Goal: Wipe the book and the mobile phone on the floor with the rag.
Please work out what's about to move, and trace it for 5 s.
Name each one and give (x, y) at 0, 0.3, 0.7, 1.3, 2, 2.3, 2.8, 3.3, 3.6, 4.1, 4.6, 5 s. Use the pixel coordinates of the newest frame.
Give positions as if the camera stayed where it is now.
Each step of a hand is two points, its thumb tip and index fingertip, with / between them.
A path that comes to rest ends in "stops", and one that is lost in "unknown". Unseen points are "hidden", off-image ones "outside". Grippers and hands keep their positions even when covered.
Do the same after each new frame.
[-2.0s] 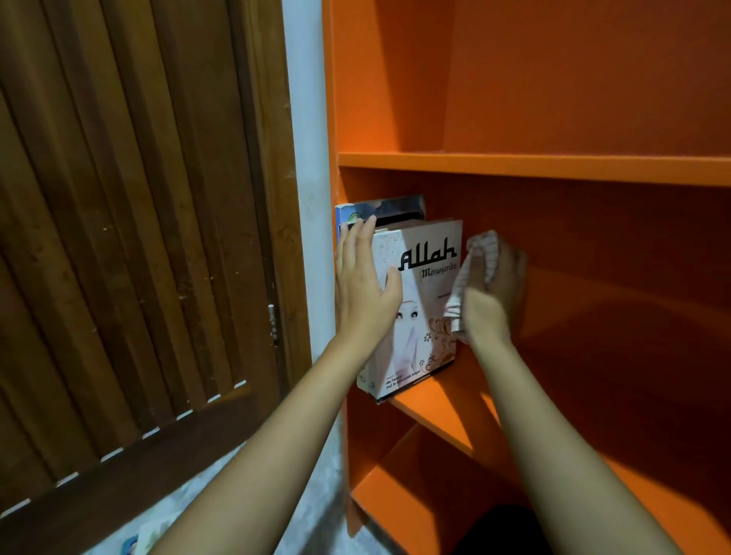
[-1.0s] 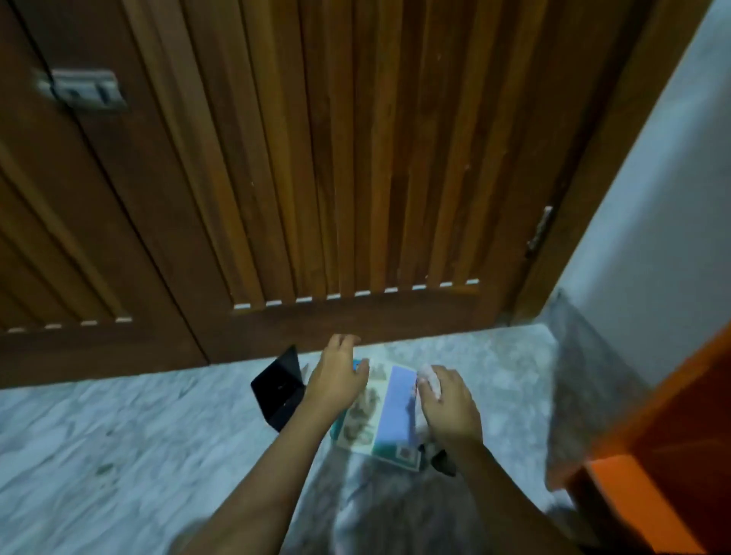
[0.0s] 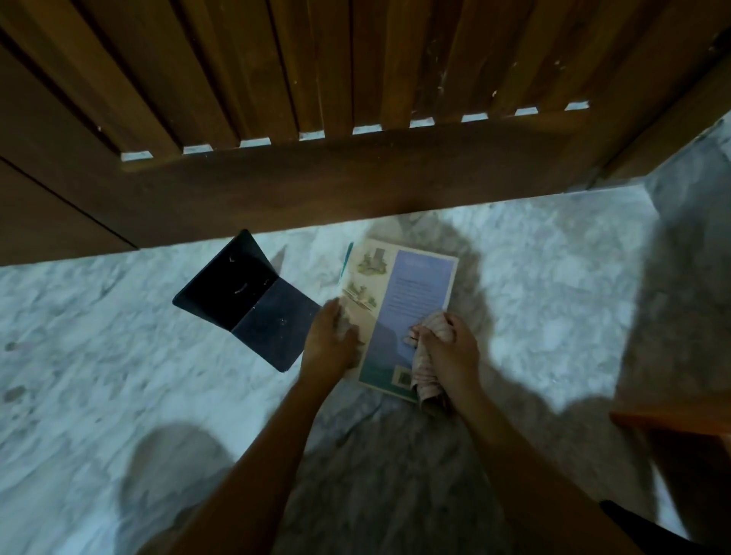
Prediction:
white and pink striped rag: (426, 358) (419, 349) (494, 316) hidden hidden hidden hidden hidden hidden hidden hidden hidden
lavender and cream 'kolam hias' book: (394, 315) (377, 308) (396, 241) hidden hidden hidden hidden hidden hidden hidden hidden hidden
left hand: (352, 319)/(340, 298) (325, 309)/(325, 294) (280, 242)/(272, 187) unknown
right hand: (427, 330)/(426, 322) (420, 323)/(421, 303) (490, 268)/(488, 248) unknown

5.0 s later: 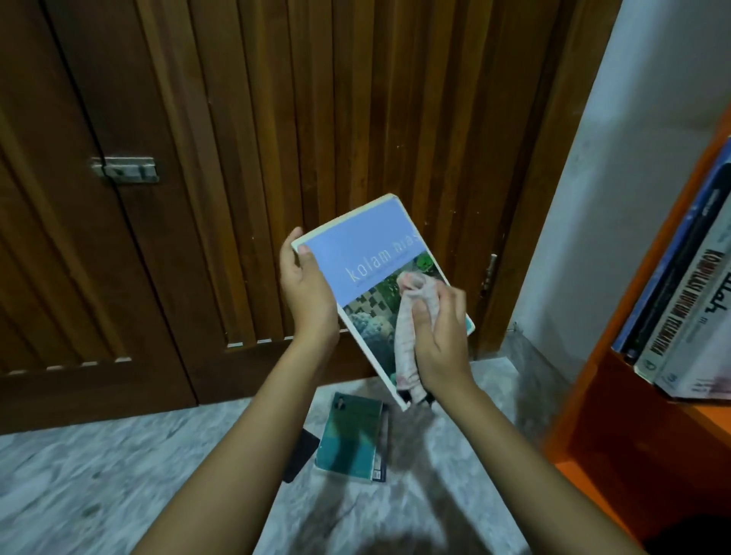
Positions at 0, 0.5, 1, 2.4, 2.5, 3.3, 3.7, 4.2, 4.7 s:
white and pink striped rag: (409, 330) (440, 289) (456, 322) (611, 323) (687, 326) outside outside outside outside
lavender and cream 'kolam hias' book: (383, 293) (401, 331) (401, 332) (516, 295) (573, 289) outside outside outside outside
left hand: (300, 244)/(305, 228) (342, 246)/(357, 238) (341, 254)/(356, 248) (459, 191)/(474, 183) (521, 172)/(536, 160) outside outside outside outside
right hand: (417, 297)/(414, 278) (458, 254)/(458, 248) (471, 296)/(467, 290) (650, 267)/(640, 260) outside outside outside outside outside

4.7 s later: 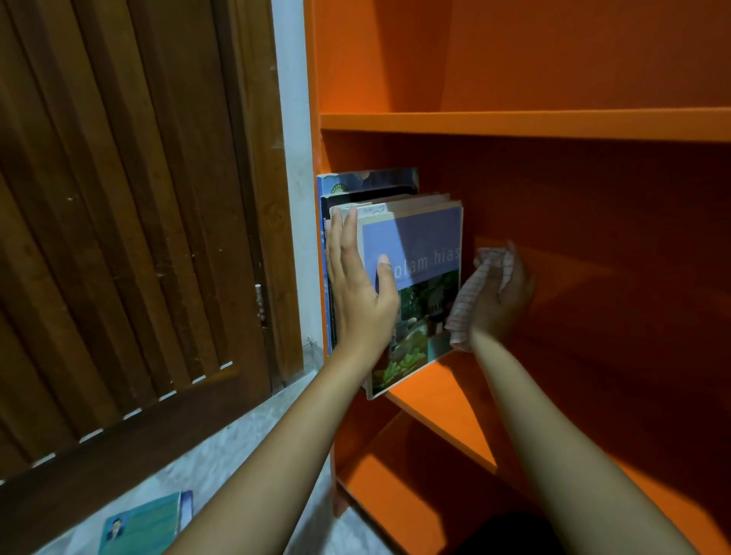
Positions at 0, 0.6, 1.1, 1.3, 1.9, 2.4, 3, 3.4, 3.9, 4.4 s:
white and pink striped rag: (471, 295) (369, 266) (141, 453) (153, 532) outside outside outside (137, 499) (92, 507) (92, 395)
lavender and cream 'kolam hias' book: (413, 293) (400, 353) (400, 353) hidden hidden hidden hidden hidden hidden hidden
teal 'Arbitrase Online' book: (140, 531) (140, 531) (140, 531) (140, 531) (140, 531) outside (109, 532) (47, 481) outside (1, 473)
left hand: (382, 254)/(349, 208) (277, 240)/(269, 202) (22, 464)/(19, 441) (36, 550)/(32, 537) outside outside (69, 551)/(69, 528) outside outside outside
right hand: (498, 259)/(507, 243) (368, 234)/(365, 195) (128, 415)/(122, 403) (143, 493)/(142, 488) (169, 547)/(171, 545) (174, 550)/(170, 551) (175, 517)/(175, 519) (137, 459)/(129, 437) (92, 456)/(89, 429) (97, 351)/(89, 337)

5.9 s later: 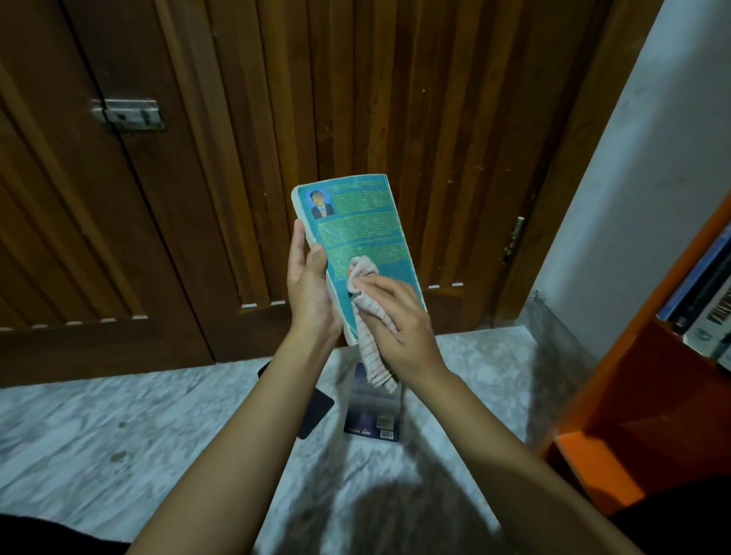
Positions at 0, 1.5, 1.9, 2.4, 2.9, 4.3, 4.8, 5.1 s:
white and pink striped rag: (370, 320) (411, 338) (391, 340) (384, 310) (387, 279) (495, 332) outside outside
teal 'Arbitrase Online' book: (359, 254) (373, 273) (370, 289) (355, 274) (385, 290) (449, 283) outside outside
left hand: (327, 249)/(307, 222) (347, 252)/(338, 227) (354, 230)/(318, 201) (295, 216)/(289, 197) (339, 209)/(351, 202) (385, 177)/(397, 173) outside outside
right hand: (363, 305)/(357, 278) (401, 296)/(414, 269) (380, 319)/(383, 291) (396, 267)/(404, 241) (399, 243)/(401, 231) (502, 264)/(495, 249) outside outside

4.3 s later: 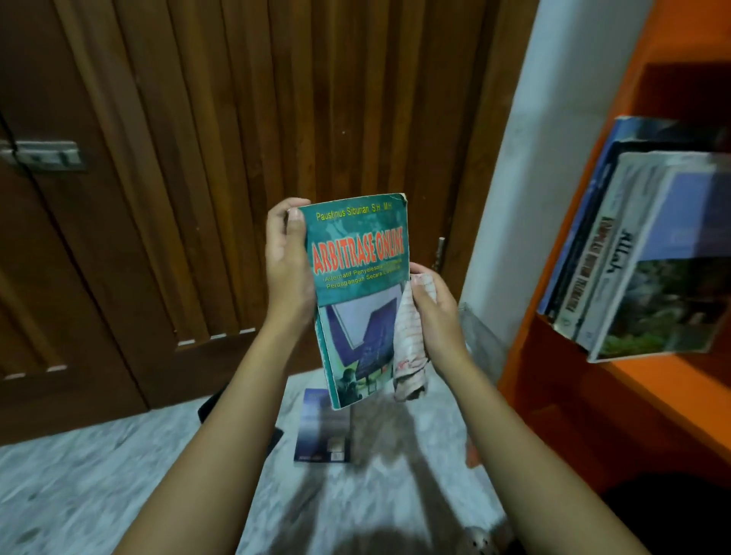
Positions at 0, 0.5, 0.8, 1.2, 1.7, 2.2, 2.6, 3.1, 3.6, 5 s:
white and pink striped rag: (410, 338) (720, 335) outside (719, 346) (691, 342) (704, 347) outside (533, 282) (354, 402) (330, 461)
teal 'Arbitrase Online' book: (360, 298) outside outside outside outside outside outside (592, 357) stops
left hand: (297, 212)/(308, 208) (558, 139)/(582, 125) outside/(717, 136) (692, 228)/(672, 166) (674, 233)/(678, 177) (672, 243)/(675, 183) (681, 247)/(687, 172) (458, 238)/(454, 202) (285, 372)/(284, 361) (303, 448)/(298, 434)
right hand: (410, 278)/(403, 266) (709, 250)/(694, 222) outside (720, 284)/(716, 269) (709, 290)/outside (730, 292)/outside outside (530, 228)/(532, 215) (348, 360)/(345, 368) (330, 444)/(341, 431)

